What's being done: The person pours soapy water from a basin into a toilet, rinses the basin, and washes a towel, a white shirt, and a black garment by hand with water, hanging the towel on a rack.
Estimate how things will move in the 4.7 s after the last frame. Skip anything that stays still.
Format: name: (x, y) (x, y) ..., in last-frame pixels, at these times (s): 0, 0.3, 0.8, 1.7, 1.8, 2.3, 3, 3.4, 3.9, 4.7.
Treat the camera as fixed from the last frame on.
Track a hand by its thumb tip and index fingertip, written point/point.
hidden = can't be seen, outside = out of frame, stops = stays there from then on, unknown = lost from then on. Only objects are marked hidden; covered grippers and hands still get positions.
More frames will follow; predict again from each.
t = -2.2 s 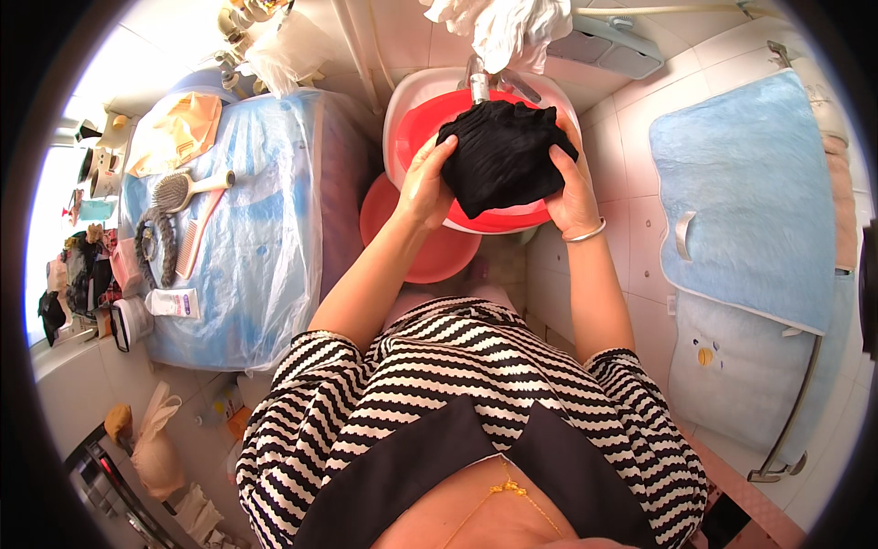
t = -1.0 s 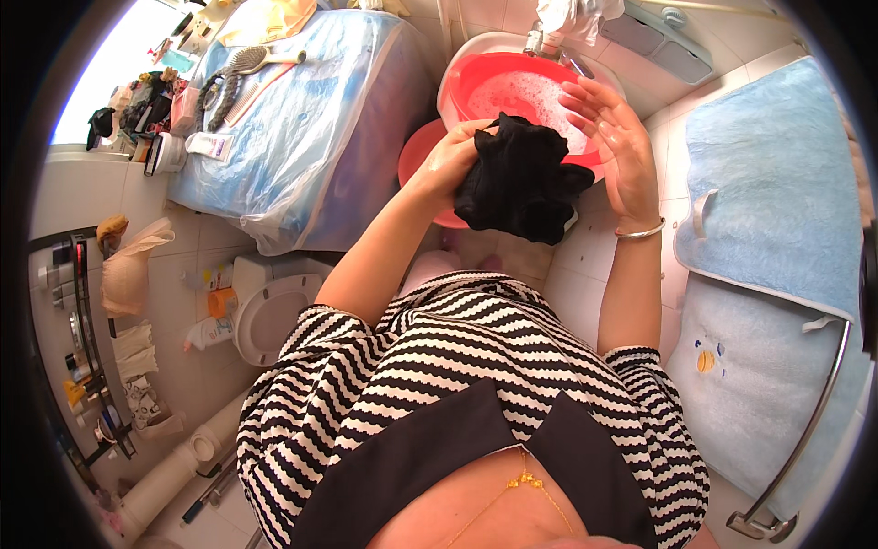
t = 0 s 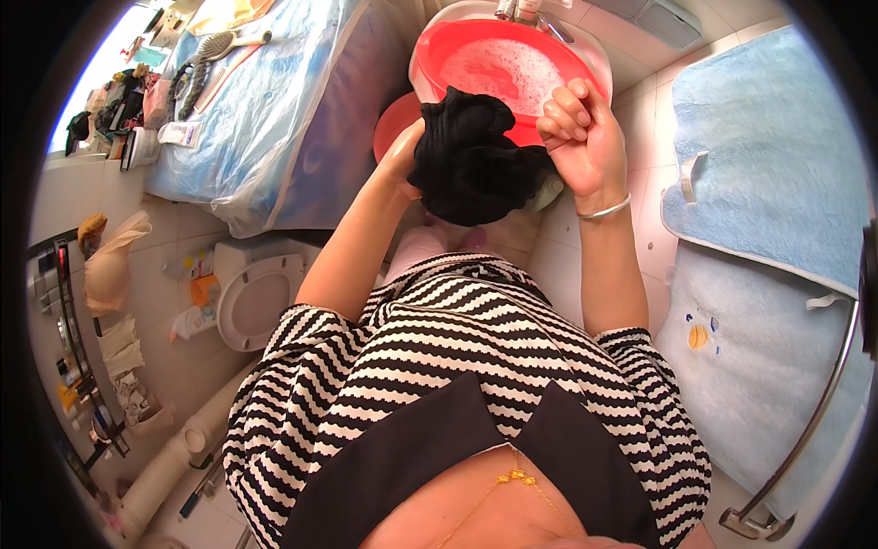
black ribbed garment: (473, 159) (418, 155) (382, 137) (415, 108) (413, 107) (377, 91) (404, 103) (383, 128) (378, 155) (407, 149)
left hand: (442, 111)/(471, 113) (396, 111)/(424, 103) (384, 73)/(413, 67) (423, 43)/(425, 63) (420, 41)/(422, 61) (377, 25)/(379, 43) (411, 34)/(429, 45) (378, 72)/(395, 57) (363, 107)/(378, 106) (398, 104)/(412, 110)
right hand: (589, 82)/(586, 98) (651, 76)/(662, 91) outside/(619, 7) (515, 14)/outside (518, 22)/(503, 3) (619, 28)/(618, 20) (446, 33)/(452, 34) (641, 41)/(641, 44) (663, 48)/(661, 50) (614, 112)/(612, 111)

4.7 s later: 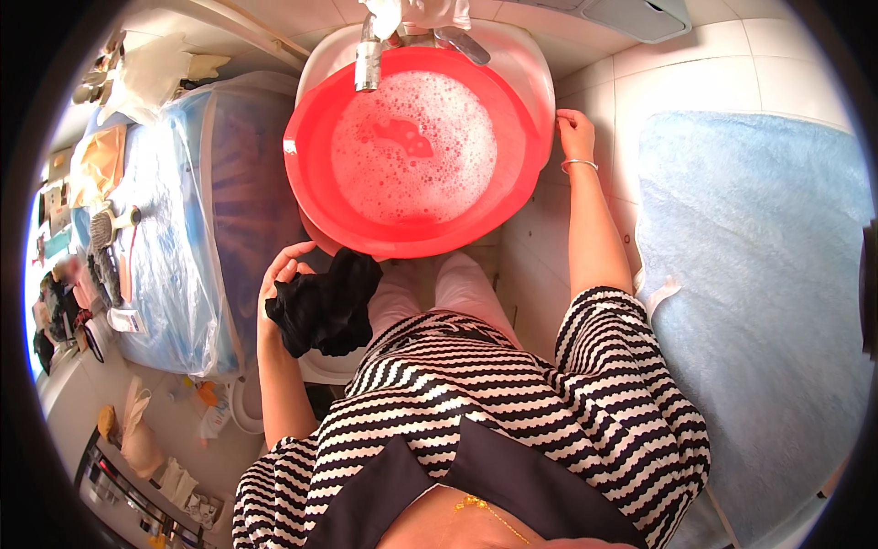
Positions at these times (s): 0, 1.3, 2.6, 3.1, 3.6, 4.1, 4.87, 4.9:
black ribbed garment: (324, 305) (323, 303) (282, 322) (277, 373) (382, 444) (396, 459) (441, 486) (443, 482)
left hand: (293, 258)/(312, 245) (288, 259)/(309, 245) (230, 349)/(229, 282) (243, 379)/(239, 329) (369, 453)/(374, 419) (415, 471)/(396, 463) (366, 487)/(387, 466) (367, 480)/(392, 457)
right hand: (560, 115)/(557, 111) (555, 129)/(552, 119) (334, 320)/(324, 301) (283, 362)/(273, 327) (384, 440)/(340, 433) (450, 472)/(421, 443) (512, 502)/(502, 484) (513, 503)/(503, 486)

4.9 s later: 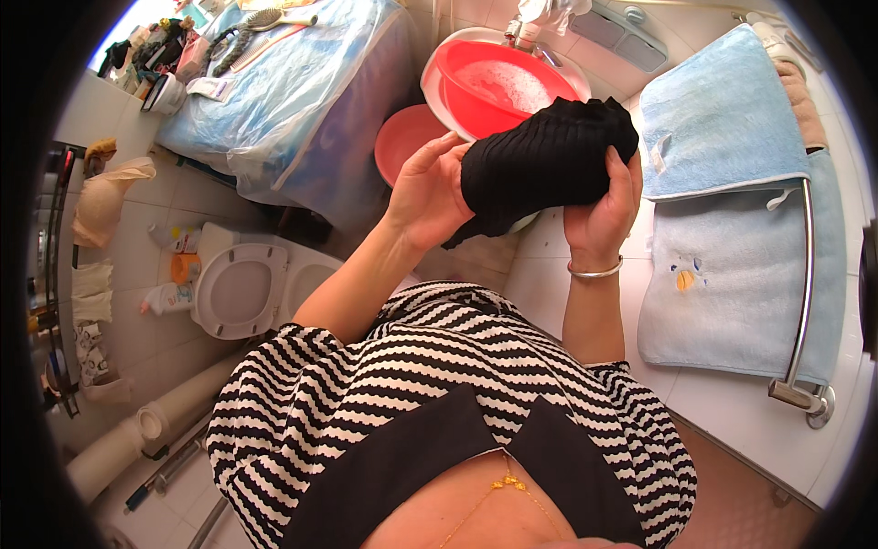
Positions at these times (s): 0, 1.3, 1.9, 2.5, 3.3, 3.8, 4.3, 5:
black ribbed garment: (543, 161) (483, 146) (440, 167) (471, 154) (418, 133) (366, 167) (416, 94) (467, 172)
left hand: (465, 140)/(500, 131) (364, 79)/(373, 74) (323, 97)/(344, 99) (370, 103)/(383, 101) (217, 77)/(242, 66) (164, 157)/(173, 142) (240, 63)/(258, 51) (429, 165)/(428, 138)
right hand: (617, 149)/(608, 113) (642, 115)/(621, 98) (569, 117)/(548, 108) (540, 118)/(527, 100) (612, 70)/(591, 61) (579, 148)/(580, 141) (554, 83)/(565, 52) (545, 187)/(555, 147)

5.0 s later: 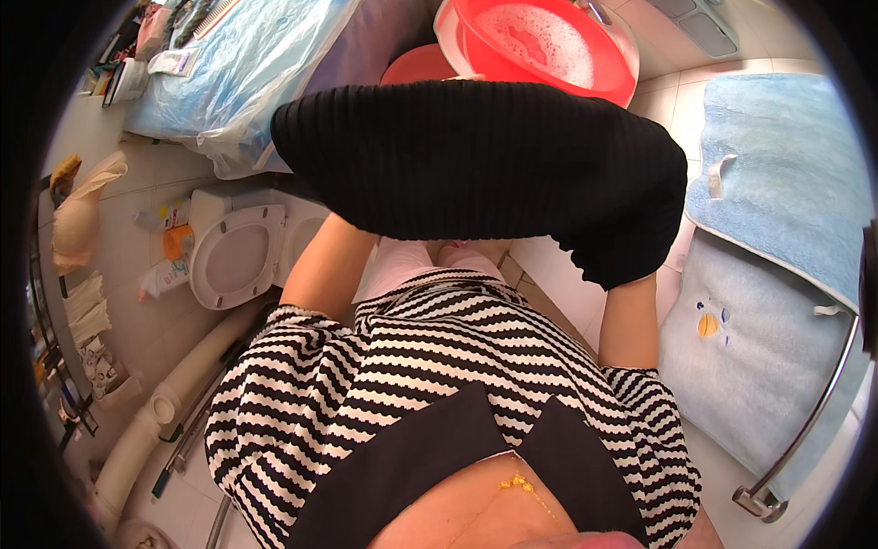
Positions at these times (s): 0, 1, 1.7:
black ribbed garment: (487, 162) (473, 163) (429, 146)
left hand: (439, 148)/(438, 109) (507, 164)/(501, 130) (478, 136)/(461, 96)
right hand: (581, 191)/(601, 146) (460, 150)/(483, 105) (439, 164)/(430, 115)

